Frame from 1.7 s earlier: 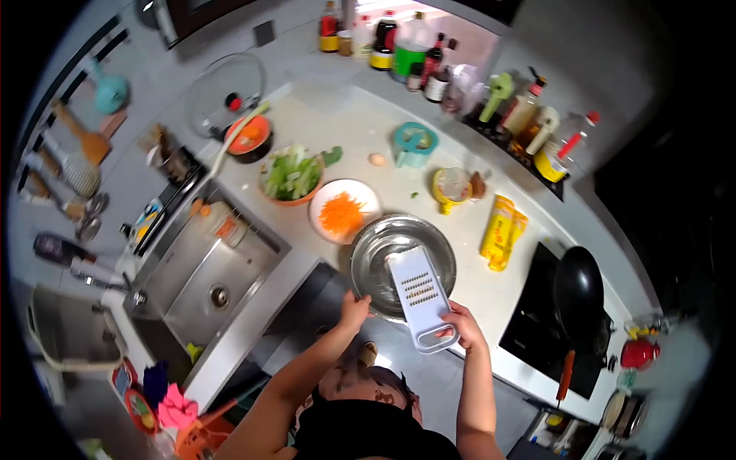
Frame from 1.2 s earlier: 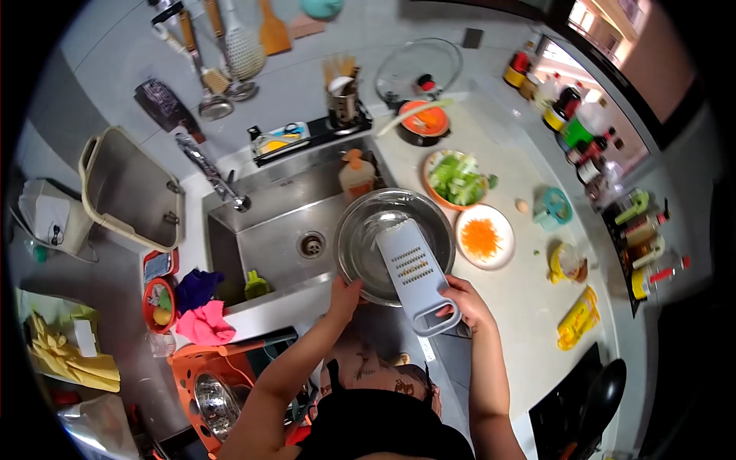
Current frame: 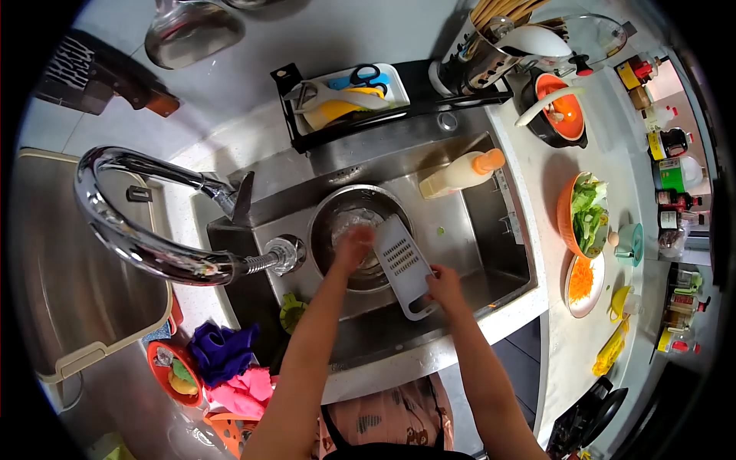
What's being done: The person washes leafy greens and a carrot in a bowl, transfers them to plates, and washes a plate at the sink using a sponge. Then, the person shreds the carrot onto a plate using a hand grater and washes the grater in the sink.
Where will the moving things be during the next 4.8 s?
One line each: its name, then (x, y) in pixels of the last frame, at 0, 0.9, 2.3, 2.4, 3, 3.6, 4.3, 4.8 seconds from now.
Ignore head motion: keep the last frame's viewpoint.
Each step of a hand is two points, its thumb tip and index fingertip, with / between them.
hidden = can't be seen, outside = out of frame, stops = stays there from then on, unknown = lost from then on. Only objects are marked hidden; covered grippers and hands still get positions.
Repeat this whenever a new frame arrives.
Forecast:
white hand grater: (404, 264) (402, 255) (398, 253) (394, 255) (348, 260) (357, 247) (366, 256) (389, 245)
chrome faucet spout with spray head: (241, 266) (241, 266) (241, 266) (241, 266) (248, 253) (252, 254) (258, 243) (262, 228)
chrome faucet lever: (244, 195) (244, 195) (244, 195) (244, 195) hidden hidden hidden (231, 224)
left hand: (352, 229)/(362, 227) (351, 234)/(364, 235) (341, 244)/(343, 237) (309, 258)/(305, 248) (301, 280)/(289, 243) (327, 288)/(313, 251) (287, 262)/(277, 234) (251, 231)/(246, 206)
right hand: (428, 276)/(427, 267) (430, 271)/(430, 255) (414, 279)/(415, 276) (409, 282)/(409, 280) (356, 282)/(359, 281) (363, 263)/(357, 258) (376, 281)/(378, 274) (399, 261)/(396, 260)

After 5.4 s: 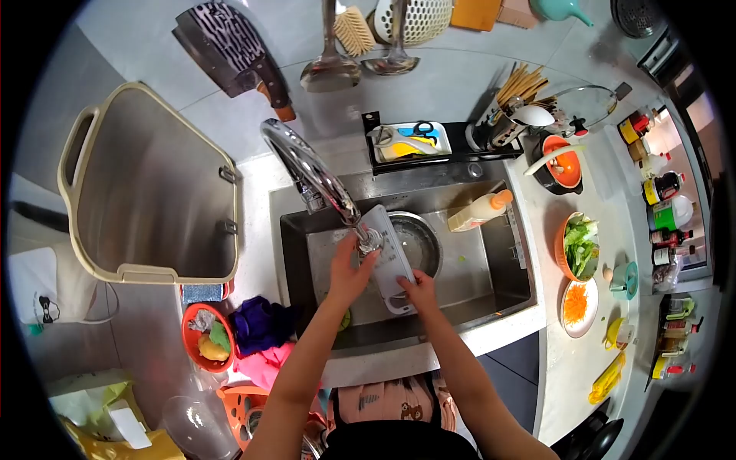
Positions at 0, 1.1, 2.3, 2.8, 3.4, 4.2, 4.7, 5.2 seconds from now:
white hand grater: (389, 260) (416, 255) (415, 263) (418, 260) (413, 273) (388, 266) (406, 262) (411, 266)
left hand: (376, 255)/(362, 231) (382, 264)/(379, 262) (417, 269)/(412, 265) (417, 268)/(413, 266) (338, 259)/(330, 243) (381, 261)/(380, 240) (380, 251)/(374, 231) (331, 208)/(328, 203)
right hand: (399, 280)/(400, 276) (426, 286)/(427, 281) (423, 296)/(426, 290) (426, 296)/(431, 292) (422, 287)/(423, 285) (397, 271)/(395, 267) (402, 289)/(399, 278) (424, 286)/(424, 280)

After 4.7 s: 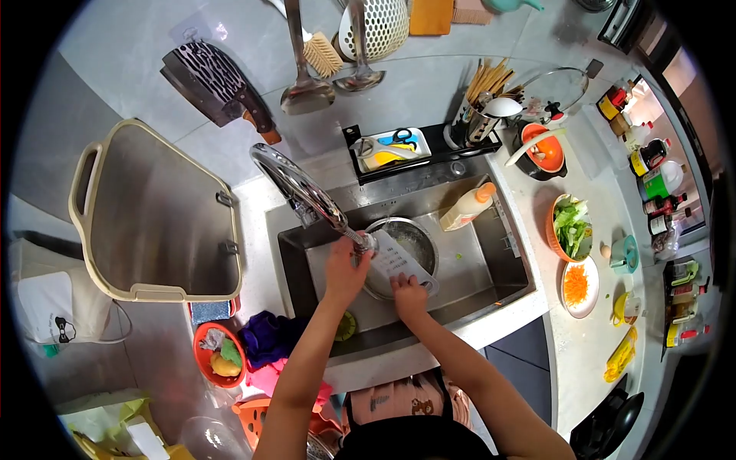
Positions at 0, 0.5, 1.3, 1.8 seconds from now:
white hand grater: (400, 263) (405, 267) (424, 276) (421, 244)
left hand: (370, 254)/(362, 236) (322, 220)/(319, 215) (403, 286)/(403, 263) (420, 260)/(416, 269)
right hand: (399, 290)/(396, 280) (419, 284)/(419, 278) (448, 282)/(443, 282) (457, 270)/(457, 258)

